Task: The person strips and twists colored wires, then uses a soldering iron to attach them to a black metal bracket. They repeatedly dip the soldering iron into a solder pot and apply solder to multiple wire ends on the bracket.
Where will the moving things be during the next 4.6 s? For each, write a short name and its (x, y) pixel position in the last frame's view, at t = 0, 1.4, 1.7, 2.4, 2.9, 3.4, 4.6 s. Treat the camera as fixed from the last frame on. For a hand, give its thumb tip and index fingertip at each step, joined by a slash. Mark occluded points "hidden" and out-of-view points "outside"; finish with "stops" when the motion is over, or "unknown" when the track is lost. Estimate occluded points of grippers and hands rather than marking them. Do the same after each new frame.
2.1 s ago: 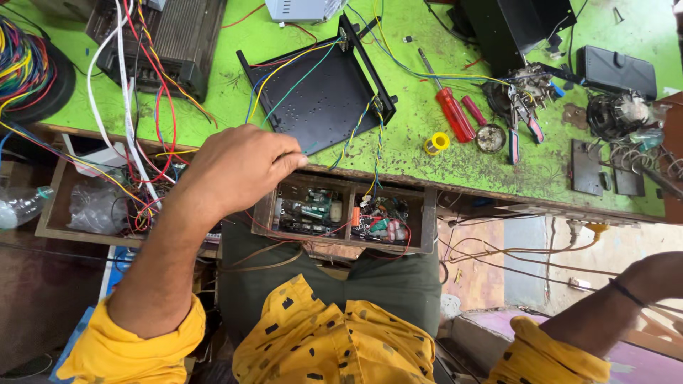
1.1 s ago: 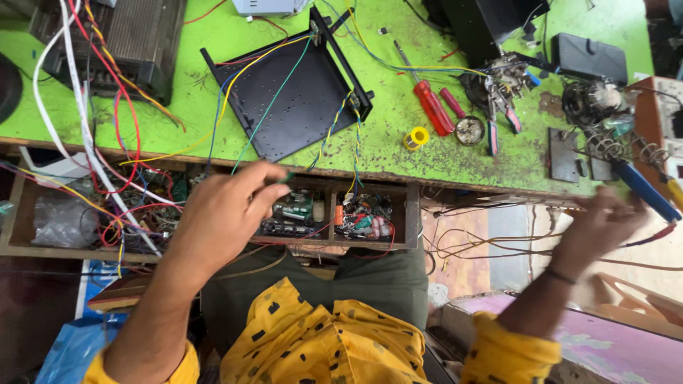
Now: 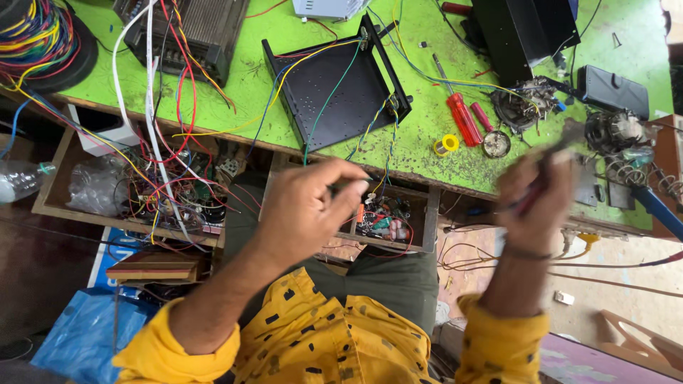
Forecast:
wire stripper with pink and black handles: (546, 171) (372, 239) (376, 243) (396, 229) (394, 240) (389, 252) (387, 250)
green wire: (316, 123) (316, 157) (319, 163) (269, 102) (217, 55) stops
blue wire: (273, 91) (273, 91) (273, 91) (273, 91) (273, 91) (297, 56) (339, 110)
left hand: (359, 188)/(359, 178) (357, 229)/(354, 219) (359, 232)/(356, 221) (274, 165)/(266, 159) (288, 110)/(272, 98) (274, 71)/(273, 71) (314, 239)/(337, 212)
right hand: (551, 159)/(533, 164) (368, 240)/(367, 221) (371, 242)/(372, 235) (382, 231)/(375, 219) (384, 243)/(377, 236) (376, 255)/(370, 247) (371, 254)/(366, 244)

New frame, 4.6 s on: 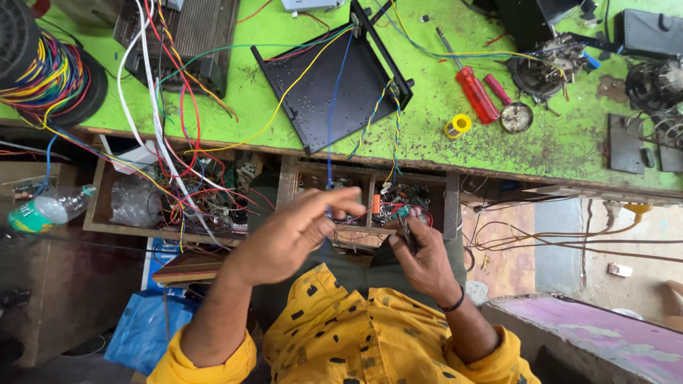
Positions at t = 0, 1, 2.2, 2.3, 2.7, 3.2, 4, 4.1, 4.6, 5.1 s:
wire stripper with pink and black handles: (408, 233) (404, 239) (391, 252) (391, 252) (386, 250) (438, 219) (421, 235) (420, 234) (417, 235) (414, 241)
blue wire: (332, 107) (350, 124) (344, 139) (345, 139) (345, 136) (313, 119) (273, 89) (272, 90) (287, 86) (272, 62)
left hand: (335, 228)/(354, 200) (376, 244)/(383, 221) (377, 247)/(374, 240) (377, 246)/(374, 240) (373, 240)/(367, 237) (273, 224)/(277, 220) (277, 145)/(259, 124) (275, 142)/(260, 124) (289, 123)/(274, 104) (260, 97)/(247, 91)
right hand: (395, 238)/(390, 228) (394, 245)/(395, 226) (387, 258)/(387, 246) (388, 259)/(389, 249) (383, 255)/(381, 246) (419, 231)/(412, 220) (408, 249)/(398, 235) (407, 249)/(398, 235) (405, 251)/(395, 238) (401, 254)/(392, 243)

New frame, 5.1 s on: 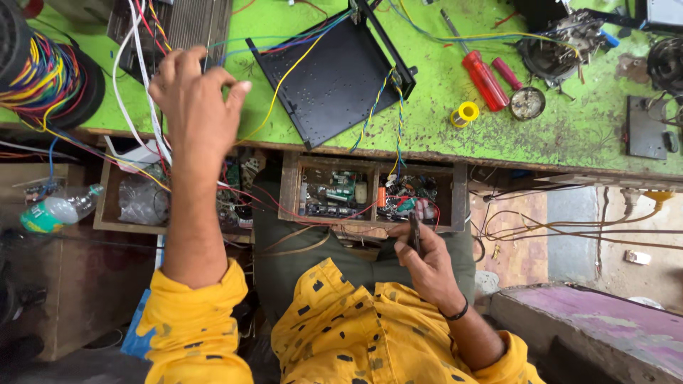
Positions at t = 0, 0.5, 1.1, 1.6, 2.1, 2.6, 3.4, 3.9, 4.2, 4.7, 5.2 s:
wire stripper with pink and black handles: (415, 234) (419, 230) (409, 238) (404, 239) (395, 242) (393, 244) (386, 241) (562, 138) (562, 123) (557, 142) (557, 142)
small round flux tin: (527, 103) (527, 103) (527, 103) (527, 103) (527, 103) (527, 103) (527, 103) (527, 103) (527, 103) (521, 102) (392, 200)
blue wire: (261, 51) (270, 97) (277, 95) stops
yellow wire: (276, 91) (268, 95) (315, 128) (333, 129) (338, 132) (337, 134) (338, 129) (337, 116) (336, 108) (318, 119) (322, 127)
left hand: (252, 89)/(238, 83) (235, 149)/(230, 137) (315, 235)/(317, 210) (383, 233)/(378, 221) (377, 234)/(378, 224) (379, 237)/(377, 226) (374, 234)/(370, 229) (360, 212)/(358, 208) (368, 211)/(368, 200) (362, 221)/(356, 211) (377, 207)/(375, 197)
right hand: (402, 247)/(393, 235) (403, 243)/(395, 234) (399, 246)/(389, 235) (393, 242)/(393, 220) (390, 247)/(386, 221) (389, 249)/(386, 226) (384, 248)/(386, 245) (552, 147)/(563, 136) (547, 131)/(579, 111) (509, 115)/(543, 88) (398, 216)/(420, 175)

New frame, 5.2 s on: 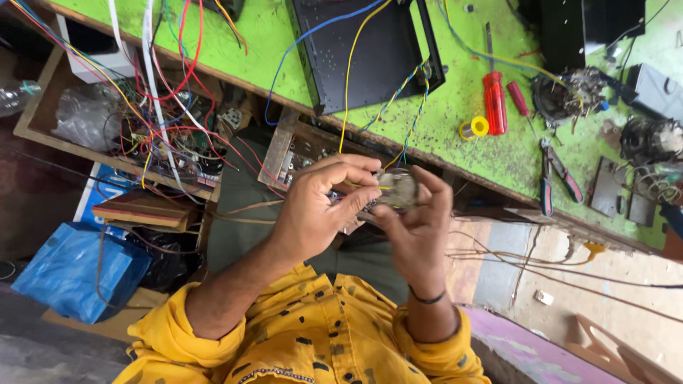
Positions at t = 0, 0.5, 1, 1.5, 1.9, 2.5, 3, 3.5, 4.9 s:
small round flux tin: (397, 190) (362, 209) (353, 211) (351, 212) (356, 211) (389, 202) (420, 202) (400, 195) (364, 205)
blue wire: (293, 45) (293, 45) (293, 45) (293, 45) (293, 45) (293, 45) (305, 42) (312, 66) (331, 92)
yellow wire: (347, 91) (335, 103) (327, 103) (325, 104) (332, 101) (340, 99) (350, 106) stops
left hand: (373, 194)/(372, 184) (351, 199)/(346, 192) (343, 199)/(338, 193) (342, 200)/(337, 192) (345, 203)/(340, 196) (333, 210)/(328, 197) (294, 144)/(296, 129) (316, 176)/(317, 159) (336, 202)/(332, 196)
right hand: (383, 209)/(416, 174) (352, 228)/(389, 177) (348, 230)/(382, 180) (345, 232)/(380, 186) (350, 229)/(380, 188) (384, 221)/(422, 183) (410, 214)/(452, 181) (385, 211)/(422, 174) (350, 225)/(384, 182)

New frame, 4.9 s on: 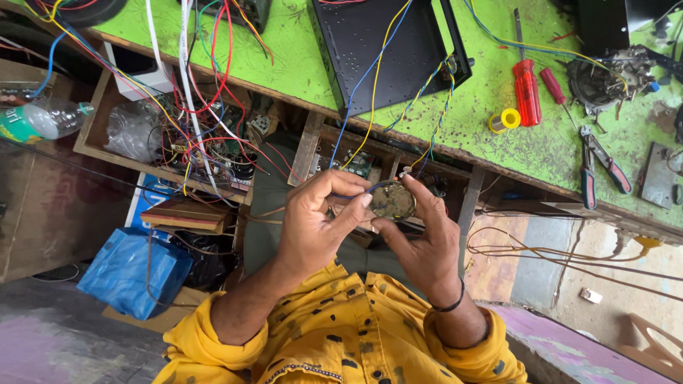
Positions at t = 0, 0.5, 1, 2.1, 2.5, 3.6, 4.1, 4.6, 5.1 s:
small round flux tin: (392, 202) (481, 184) (466, 198) (411, 202) (399, 211) (395, 212) (418, 201) (402, 209) (398, 212)
green wire: (205, 27) (205, 27) hidden (390, 94) (377, 103) (367, 111) (369, 108) (376, 103) (375, 105)
blue wire: (354, 91) (347, 70) stops
left hand: (364, 200)/(359, 194) (268, 60)/(259, 38) (273, 15)/(275, 10) (384, 221)/(383, 200) (380, 213)/(373, 205) (378, 209)/(367, 206) stops
right hand: (378, 222)/(411, 177) (457, 199)/(503, 164) (442, 214)/(485, 179) (392, 221)/(426, 180) (382, 232)/(414, 189) (380, 233)/(407, 190) (399, 223)/(433, 184) (385, 232)/(414, 191) (382, 235)/(409, 194)

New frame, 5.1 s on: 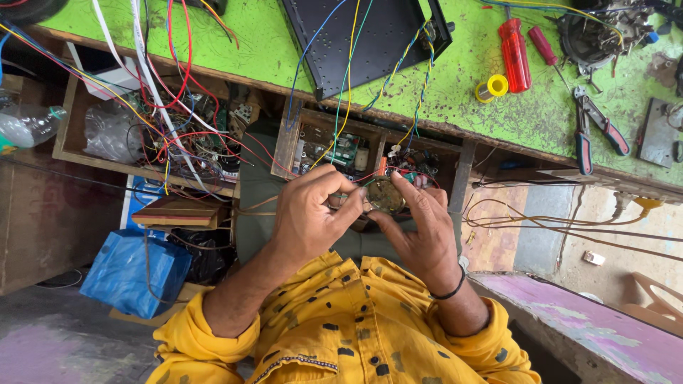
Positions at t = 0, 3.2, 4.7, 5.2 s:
small round flux tin: (383, 196) (549, 99) stops
blue-handled soldering iron: hidden (531, 207) (530, 197) (450, 112)
right hand: (372, 220)/(396, 176) (539, 222)/(550, 215) (538, 219)/(552, 210) (446, 125)/(465, 112)

